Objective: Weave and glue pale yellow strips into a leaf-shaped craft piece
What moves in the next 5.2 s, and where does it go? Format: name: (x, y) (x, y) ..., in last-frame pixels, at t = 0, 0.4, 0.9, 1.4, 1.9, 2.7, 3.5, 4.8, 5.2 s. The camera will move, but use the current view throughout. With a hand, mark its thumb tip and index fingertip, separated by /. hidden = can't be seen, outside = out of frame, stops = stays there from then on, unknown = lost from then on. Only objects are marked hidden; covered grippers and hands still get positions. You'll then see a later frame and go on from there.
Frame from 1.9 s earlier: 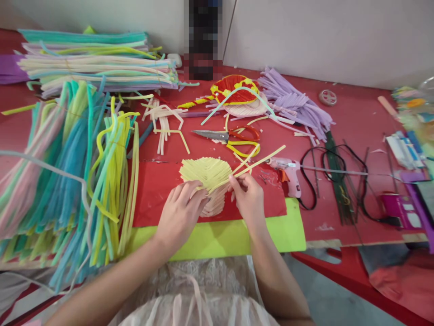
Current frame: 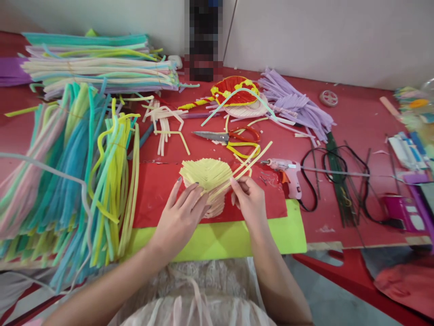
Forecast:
left hand: (204, 206)/(207, 197) (200, 209)/(203, 198) (201, 208)/(202, 196) (208, 214)/(203, 188) (210, 217)/(214, 193) (209, 216)/(214, 193) (201, 212)/(210, 195) (196, 193)/(200, 194) (205, 213)/(203, 187)
right hand: (232, 178)/(233, 186) (228, 177)/(229, 185) (226, 173)/(227, 181) (227, 174)/(229, 180) (229, 173)/(232, 180) (231, 181)/(231, 177) (227, 197)/(221, 182) (214, 190)/(209, 193) (213, 191)/(209, 191)

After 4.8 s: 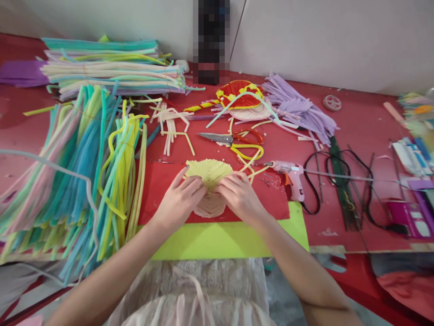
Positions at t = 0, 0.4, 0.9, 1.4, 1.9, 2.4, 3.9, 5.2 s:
left hand: (201, 192)/(205, 193) (209, 212)/(207, 187) (212, 216)/(215, 192) (210, 214)/(214, 192) (210, 214)/(216, 194) (210, 214)/(215, 194) (210, 221)/(210, 194) (205, 191)/(205, 192)
right hand: (218, 190)/(214, 193) (217, 191)/(214, 191) (230, 201)/(223, 189) (240, 191)/(236, 177) (237, 192)/(235, 176) (235, 195)/(231, 178) (219, 211)/(215, 189) (216, 188)/(215, 190)

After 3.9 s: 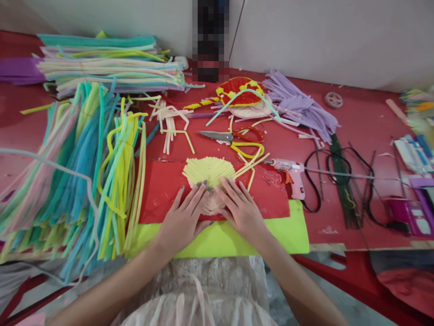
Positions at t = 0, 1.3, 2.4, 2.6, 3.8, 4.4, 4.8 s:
left hand: (210, 219)/(210, 192) (205, 189)/(205, 191) (203, 189)/(206, 193) (203, 189)/(207, 194) (202, 214)/(209, 192) (201, 214)/(208, 194) (199, 217)/(204, 195)
right hand: (219, 209)/(215, 187) (217, 186)/(215, 189) (215, 189)/(210, 192) (216, 190)/(209, 194) (228, 204)/(221, 189) (232, 196)/(227, 184) (230, 195)/(225, 184)

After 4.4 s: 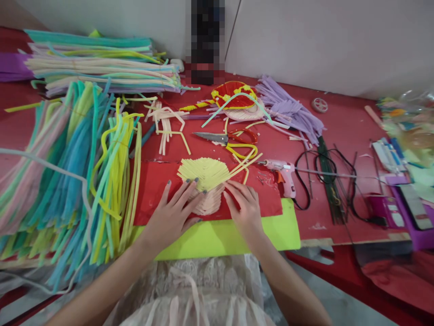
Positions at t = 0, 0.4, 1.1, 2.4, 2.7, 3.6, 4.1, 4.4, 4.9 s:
pale yellow pipe cleaner strip: (234, 174) (234, 174) (234, 174) (222, 182) (234, 191) stops
pink hot glue gun: (284, 173) (284, 173) (284, 170) (232, 165) (236, 175) (238, 178) stops
right hand: (227, 195)/(223, 184) (225, 194)/(220, 184) (288, 175)/(293, 176) (237, 173)/(238, 171) (241, 185)/(242, 181) (238, 191)/(244, 181) (239, 191)/(245, 182) (238, 190)/(245, 181) (234, 191)/(246, 181)

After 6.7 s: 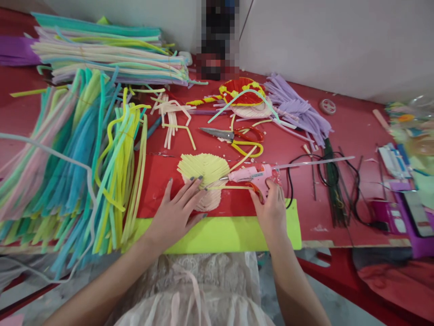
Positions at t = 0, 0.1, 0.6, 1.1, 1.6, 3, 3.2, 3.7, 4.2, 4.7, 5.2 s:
pale yellow pipe cleaner strip: (241, 187) (242, 187) (243, 187) (243, 186) (243, 186) (241, 181) (241, 181) (238, 178) (237, 170) stops
pink hot glue gun: (258, 176) (259, 176) (263, 174) (265, 174) (267, 173) (286, 151) (285, 153) stops
right hand: (252, 190)/(262, 179) (253, 190)/(263, 178) (256, 189)/(267, 179) (259, 189)/(269, 179) (260, 188)/(270, 179) (278, 155)/(290, 157) (275, 162)/(281, 158) (247, 177)/(239, 175) (248, 171)/(235, 170) (248, 176)/(233, 167) (228, 196)/(222, 179)

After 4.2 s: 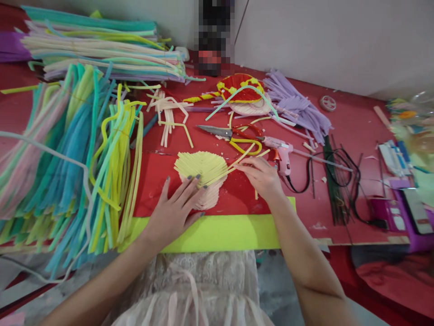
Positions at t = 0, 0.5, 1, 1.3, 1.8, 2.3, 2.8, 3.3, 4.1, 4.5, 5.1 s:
left hand: (199, 209)/(205, 189) (199, 209)/(205, 189) (199, 208)/(204, 189) (199, 208)/(204, 189) (199, 209)/(205, 188) (200, 209)/(205, 189) (202, 187)/(203, 184) stops
right hand: (246, 169)/(233, 168) (246, 174)/(231, 165) (226, 194)/(220, 177) (225, 195)/(220, 176) (223, 197)/(219, 178) (222, 197)/(216, 178) stops

